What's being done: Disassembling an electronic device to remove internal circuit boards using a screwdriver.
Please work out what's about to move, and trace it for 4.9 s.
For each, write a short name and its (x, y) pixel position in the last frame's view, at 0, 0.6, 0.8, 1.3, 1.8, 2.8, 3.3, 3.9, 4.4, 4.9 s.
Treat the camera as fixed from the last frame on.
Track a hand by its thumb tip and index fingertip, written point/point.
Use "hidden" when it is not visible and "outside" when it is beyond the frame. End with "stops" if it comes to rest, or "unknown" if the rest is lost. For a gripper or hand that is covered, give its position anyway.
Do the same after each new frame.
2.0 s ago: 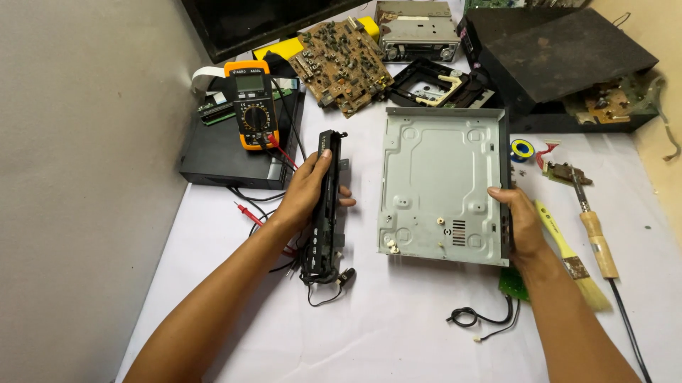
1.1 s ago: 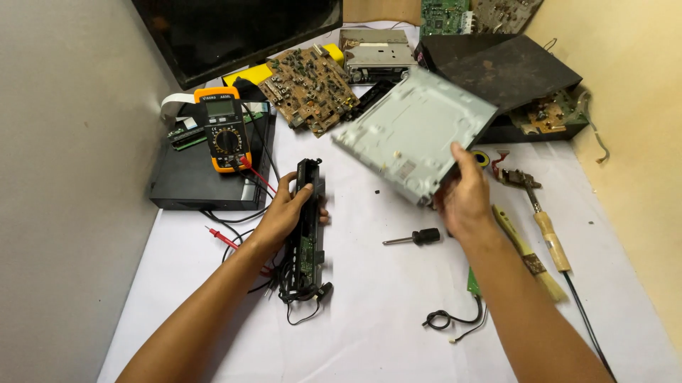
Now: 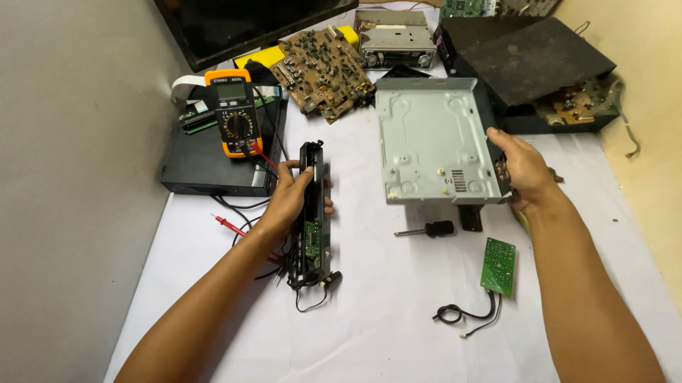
grey metal chassis tray: (439, 140) (432, 134) (433, 116) (434, 103) (545, 57) (549, 64) stops
long black plastic front panel: (311, 215) (311, 216) (311, 217) (312, 216) (310, 216) (290, 198) (292, 203) (315, 219) stops
small green display circuit board with wires: (312, 243) (310, 244) (310, 244) (311, 243) (310, 243) (276, 232) (278, 237) (307, 247) stops
left hand: (310, 169)/(302, 166) (311, 168)/(305, 169) (313, 169)/(305, 169) (315, 170)/(308, 171) (315, 170)/(307, 170) (297, 151)/(307, 155) (299, 154)/(309, 157) (319, 179)/(332, 173) stops
right hand: (492, 131)/(479, 133) (460, 122)/(479, 88) (452, 117)/(477, 69) (472, 114)/(501, 61) (584, 71)/(576, 76) (409, 219)/(402, 200) (384, 229)/(380, 220) (467, 171)/(465, 162) (394, 186)/(389, 181) (475, 153)/(481, 148)

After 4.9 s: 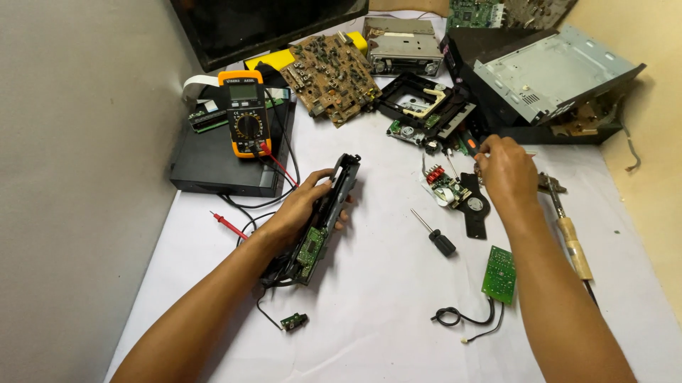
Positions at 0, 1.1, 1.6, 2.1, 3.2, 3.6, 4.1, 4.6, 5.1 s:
long black plastic front panel: (324, 220) (402, 194) (395, 154) (358, 154) (385, 176) (386, 171) (385, 171) (385, 176) (380, 175)
small green display circuit board with wires: (311, 248) (369, 203) (355, 190) (347, 184) (370, 205) hidden hidden hidden hidden
stubby black-handled screwdriver: (437, 237) (437, 237) (437, 237) (442, 229) (426, 205) (426, 203) (421, 201) (426, 200) (420, 200)
left hand: (330, 181)/(339, 171) (332, 195)/(357, 188) (342, 189)/(362, 177) (328, 173)/(346, 166) (361, 198)/(373, 178) (370, 208)/(373, 179) (372, 212)/(373, 183) (373, 214)/(373, 188) (368, 210)/(368, 188)
right hand: (480, 160)/(486, 155) (471, 175)/(466, 163) (466, 216)/(458, 208) (435, 246)/(435, 228) (416, 208)/(407, 202) (414, 213)/(412, 194) (408, 203)/(411, 200) (403, 208)/(413, 188) (404, 205)/(412, 201)

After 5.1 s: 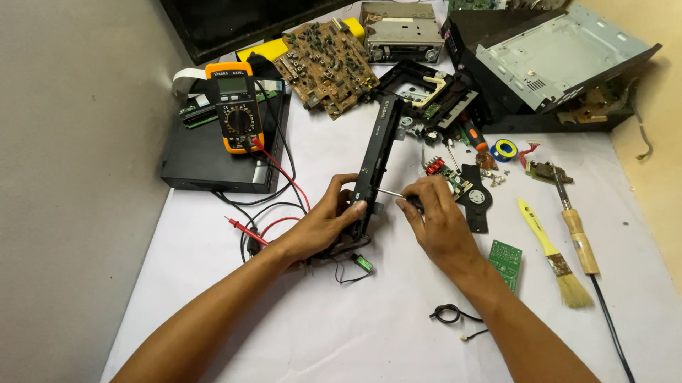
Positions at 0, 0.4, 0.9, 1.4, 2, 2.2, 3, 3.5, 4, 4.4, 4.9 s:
long black plastic front panel: (374, 168) (375, 169) (377, 171) (382, 174) (392, 180) (392, 180) (383, 172) (382, 163) (401, 172) (403, 175) (414, 178)
stubby black-handled screwdriver: (406, 198) (409, 198) (409, 201) (409, 198) (406, 205) (405, 205) (436, 195) (479, 174) (403, 213) (411, 212) (419, 207)
left hand: (362, 205)/(363, 182) (364, 204)/(365, 181) (363, 204)/(366, 181) (368, 207)/(370, 184) (374, 214)/(377, 187) (376, 217)/(379, 191) (365, 205)/(369, 181) (357, 196)/(369, 171) (369, 205)/(382, 178) (370, 214)/(380, 187) (377, 213)/(390, 185)
right hand: (399, 200)/(407, 195) (396, 204)/(406, 191) (404, 204)/(405, 195) (392, 201)/(399, 195) (392, 203)/(394, 199) (392, 205)/(395, 199) (425, 196)/(426, 185) (469, 174)/(470, 169) (388, 209)/(384, 191) (389, 207)/(388, 196) (398, 205)/(401, 199)

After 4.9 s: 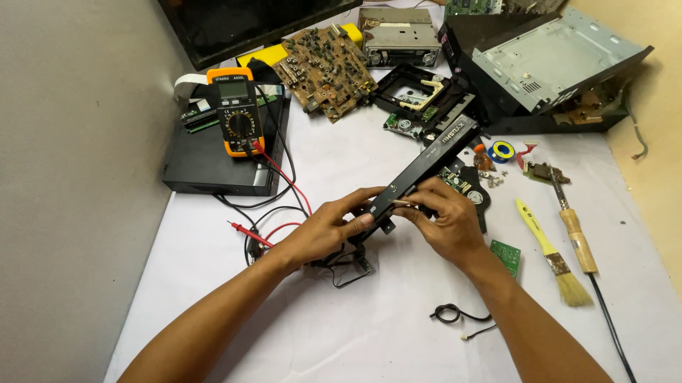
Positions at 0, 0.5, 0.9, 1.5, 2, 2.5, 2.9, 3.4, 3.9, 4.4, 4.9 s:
long black plastic front panel: (411, 179) (408, 176) (407, 177) (404, 177) (411, 190) (421, 174) (439, 183) (421, 172) (429, 176) (423, 180) (423, 179)
stubby black-handled screwdriver: (417, 207) (417, 206) (415, 204) (409, 205) (411, 208) (409, 218) (411, 221) (413, 208) (423, 211) stops
left hand: (374, 213)/(388, 186) (375, 210)/(386, 182) (375, 210)/(389, 183) (373, 203)/(390, 183) (369, 209)/(387, 196) (370, 210)/(385, 183) (369, 215)/(374, 198) (373, 215)/(373, 198) (380, 214)/(367, 196) (379, 214)/(365, 198) (380, 219)/(359, 193)
right hand: (396, 206)/(399, 200) (397, 203)/(398, 198) (395, 201)/(396, 196) (391, 202)/(393, 193) (392, 210)/(396, 207) (404, 212)/(402, 203) (409, 210)/(410, 212) (408, 201)/(408, 201) (404, 208)/(404, 208) stops

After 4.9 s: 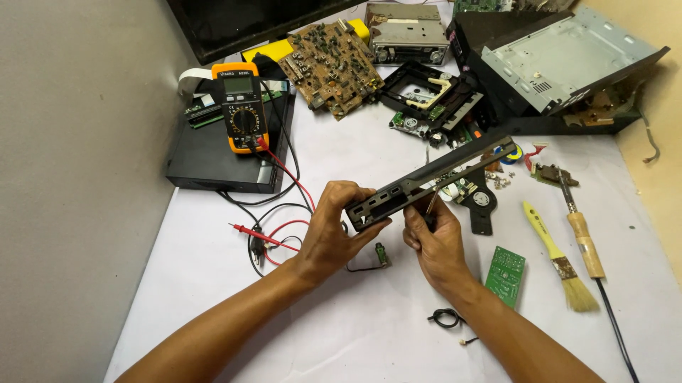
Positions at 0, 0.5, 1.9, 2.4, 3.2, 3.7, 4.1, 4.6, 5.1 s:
long black plastic front panel: (429, 181) (420, 179) (407, 230) (404, 231) (412, 240) (413, 251) (416, 253) (417, 254) (414, 241)
small green display circuit board with wires: hidden (383, 207) (377, 219) (377, 222) (375, 227) (379, 231) (376, 229) (378, 231) (377, 223)
stubby black-handled screwdriver: (430, 213) (428, 218) (379, 251) (374, 246) (408, 248) (417, 241) (417, 233) (417, 238) (420, 243)
left hand: (385, 220)/(364, 194) (374, 190)/(374, 197) (356, 210)/(365, 208) (357, 203)/(362, 204) (363, 192)/(377, 209) (368, 192)/(378, 211) (367, 193)/(366, 210) (365, 192)/(362, 207) (361, 188)/(362, 202)
right hand: (407, 207)/(410, 209) (400, 203)/(410, 192) (385, 229)/(365, 222) (384, 223)/(363, 221) (391, 240)/(388, 220) (401, 248)/(404, 225) (394, 243)/(391, 227) (400, 258)/(389, 227) (403, 244)/(392, 223)

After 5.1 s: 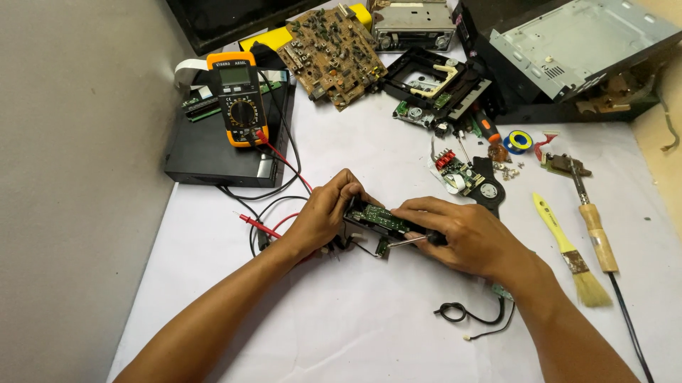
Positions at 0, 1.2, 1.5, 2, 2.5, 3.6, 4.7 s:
long black plastic front panel: (419, 236) (413, 210) (411, 213) (408, 215) (385, 146) (360, 126) (360, 126)
small green display circuit board with wires: (379, 218) (392, 197) (381, 180) (328, 128) (284, 101) (395, 179) (366, 200)
stubby black-handled screwdriver: (425, 238) (434, 178) (444, 172) (430, 213) (406, 150) (417, 209) (429, 205)
left hand: (363, 182)/(365, 196) (384, 215)/(387, 175) (372, 194)/(372, 167) (322, 150)/(325, 130) (264, 122)/(287, 103) (369, 218)/(385, 170) (379, 221)/(374, 189)
right hand: (407, 240)/(396, 218) (404, 196)/(400, 183) (419, 177)/(417, 168) (417, 233)/(414, 200) (401, 163)/(399, 134) (410, 219)/(415, 194) (383, 231)/(391, 227)

